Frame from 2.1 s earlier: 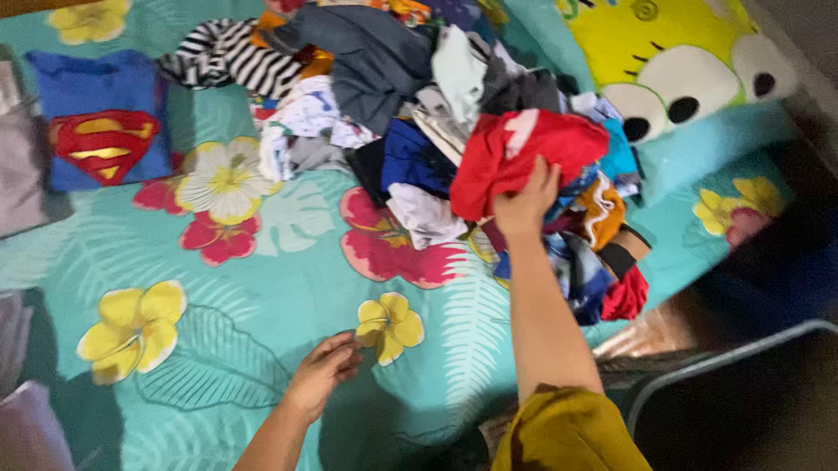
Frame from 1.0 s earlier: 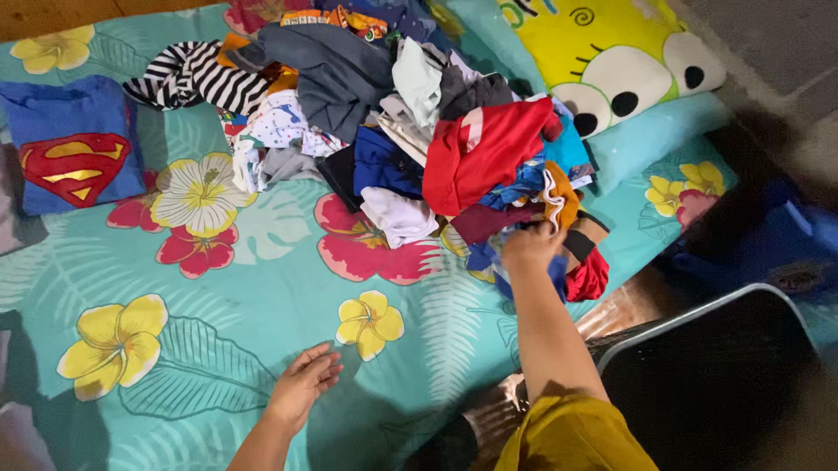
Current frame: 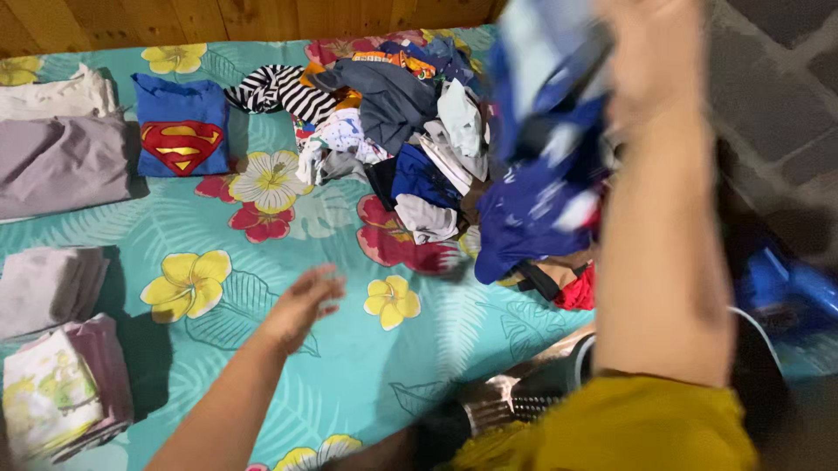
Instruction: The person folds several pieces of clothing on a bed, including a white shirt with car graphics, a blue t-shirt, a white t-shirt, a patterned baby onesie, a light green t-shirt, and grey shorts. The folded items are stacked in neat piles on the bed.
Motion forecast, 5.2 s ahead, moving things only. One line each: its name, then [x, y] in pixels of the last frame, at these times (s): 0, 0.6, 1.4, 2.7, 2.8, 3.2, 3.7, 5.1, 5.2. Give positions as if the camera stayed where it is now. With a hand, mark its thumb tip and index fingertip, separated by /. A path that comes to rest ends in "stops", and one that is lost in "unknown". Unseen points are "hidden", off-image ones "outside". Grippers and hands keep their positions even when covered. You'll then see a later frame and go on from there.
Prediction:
blue Aqua print t-shirt: [543, 144] [320, 298] [303, 294] [279, 11] [239, 53] [311, 280] [335, 310] [330, 305] [325, 292]
left hand: [333, 282]/[334, 268] [105, 300]/[102, 299] [295, 282]/[290, 264] unknown
right hand: [574, 21]/[564, 23] [398, 298]/[394, 270] [348, 267]/[336, 241] outside [784, 13]/[763, 4] [543, 253]/[529, 256] [469, 231]/[479, 227] [468, 195]/[479, 192] [497, 158]/[499, 161]

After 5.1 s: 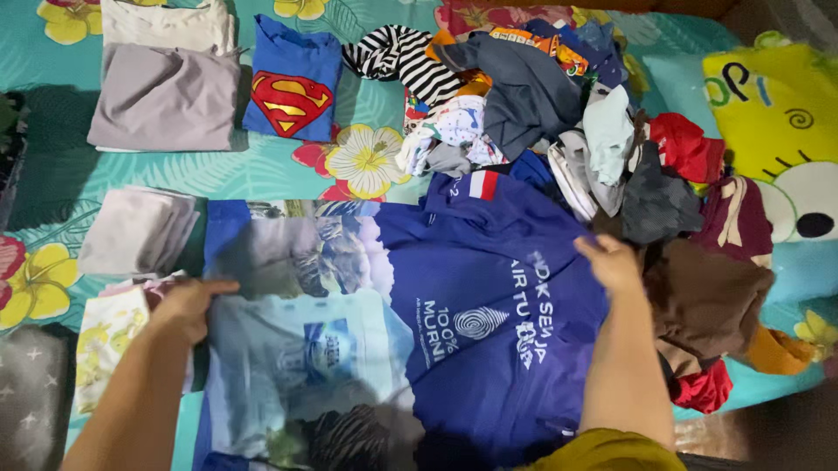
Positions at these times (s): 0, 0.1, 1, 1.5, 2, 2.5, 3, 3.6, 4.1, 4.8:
blue Aqua print t-shirt: [403, 327] [410, 323] [419, 5] [415, 297] [412, 323] [408, 321] [410, 308] [410, 350] stops
left hand: [231, 286]/[237, 284] [183, 263]/[193, 260] outside [198, 373]/[186, 363] [221, 398]/[214, 391] [268, 246]/[268, 220] [234, 257]/[225, 251] [254, 369]/[248, 355] [280, 381]/[273, 355] [252, 346]/[226, 329]
right hand: [582, 241]/[594, 239] [641, 215]/[638, 216] unknown

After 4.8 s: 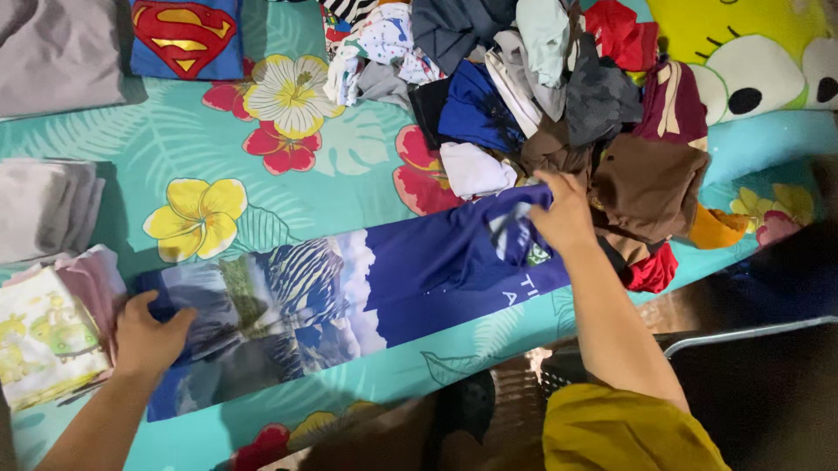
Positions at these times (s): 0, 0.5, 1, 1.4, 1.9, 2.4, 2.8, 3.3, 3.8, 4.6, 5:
blue Aqua print t-shirt: [367, 290] [368, 289] [460, 254] [473, 260] [481, 258] [415, 232] [241, 244] [265, 288] [230, 299] outside outside
left hand: [191, 314]/[156, 301] [198, 339]/[182, 343] [488, 288]/[477, 228] [384, 275]/[366, 266] [413, 296]/[406, 290] [445, 361]/[462, 345] [196, 238]/[228, 210] [188, 313]/[243, 296] [302, 360]/[317, 340] outside outside
right hand: [535, 213]/[535, 188] [480, 258]/[480, 237] [496, 244]/[480, 224] [540, 237]/[557, 223] [451, 265]/[466, 239] [417, 213]/[411, 195] [377, 265]/[369, 236] [369, 271]/[377, 248] [321, 299]/[312, 286] outside [141, 72]/[156, 74]

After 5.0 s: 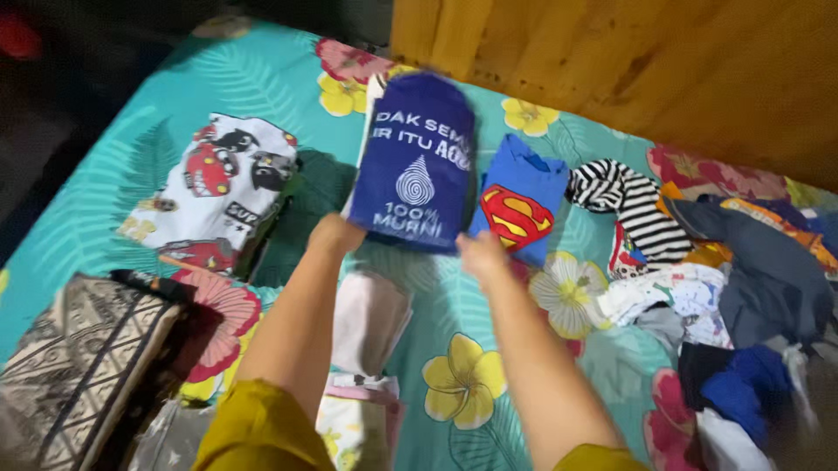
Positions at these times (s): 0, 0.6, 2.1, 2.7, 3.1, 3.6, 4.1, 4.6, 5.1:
blue Aqua print t-shirt: [416, 162] [420, 191] stops
white tank top: [733, 445] [733, 445] outside outside [658, 451] outside [542, 463] [607, 464] outside
left hand: [362, 225]/[347, 223] [451, 306]/[442, 283] outside outside outside outside outside [529, 449]/[532, 431] outside/[573, 451]
right hand: [464, 236]/[469, 238] [494, 372]/[493, 360] outside outside outside outside outside outside outside

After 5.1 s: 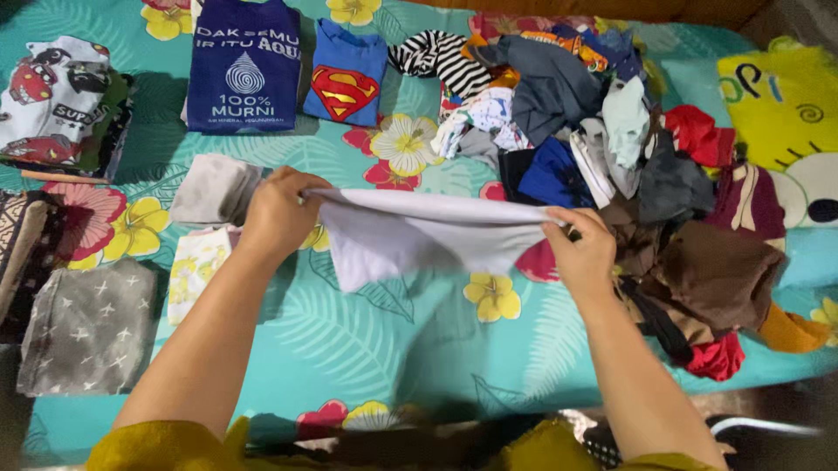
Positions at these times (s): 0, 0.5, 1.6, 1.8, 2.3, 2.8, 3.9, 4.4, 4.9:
white tank top: [429, 233] [392, 256] [361, 242] [359, 245] [370, 244] [326, 215] [363, 237] [341, 227] [177, 149]
left hand: [315, 198]/[324, 182] [331, 269]/[332, 258] [335, 262]/[340, 262] [332, 263]/[334, 262] [334, 268]/[323, 252] [333, 234]/[296, 190] [379, 268]/[372, 232] [334, 229]/[361, 235] [184, 175]/[187, 151]
right hand: [547, 227]/[553, 215] [443, 338]/[434, 324] [395, 204]/[402, 185] [365, 240]/[368, 216] [429, 241]/[440, 239] [372, 242]/[364, 231] [393, 236]/[407, 231] [358, 253]/[356, 238] [348, 306]/[343, 289]

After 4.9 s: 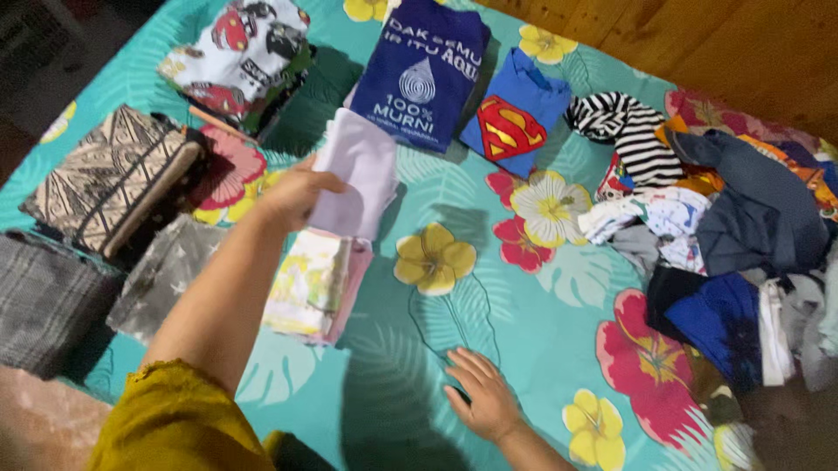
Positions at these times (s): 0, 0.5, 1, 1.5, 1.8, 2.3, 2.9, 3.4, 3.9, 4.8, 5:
white tank top: [356, 170] [357, 171] [363, 178] [352, 181] [365, 176] [363, 188] [363, 188] [363, 188] [363, 188] hidden hidden
patterned baby onesie with red trim: [648, 218] [648, 218] [648, 218] [648, 218] [648, 218] [662, 216] [653, 213] [512, 360] [514, 375] [751, 282] [752, 354]
left hand: [345, 190]/[355, 164] [340, 187]/[322, 152] [387, 217]/[382, 181] [347, 197]/[311, 204] [363, 189]/[319, 165] [412, 211]/[382, 170] [462, 247]/[456, 242] [493, 324]/[479, 306] [561, 313]/[565, 293] [680, 75]/[699, 50] [610, 118]/[615, 106]
right hand: [444, 387]/[445, 366] [448, 381]/[451, 365] [450, 383]/[452, 367] [443, 385]/[446, 369] [458, 369]/[462, 355] [613, 251]/[634, 233] [661, 295]/[668, 252] [577, 354]/[598, 333] [576, 308]/[586, 280] outside outside

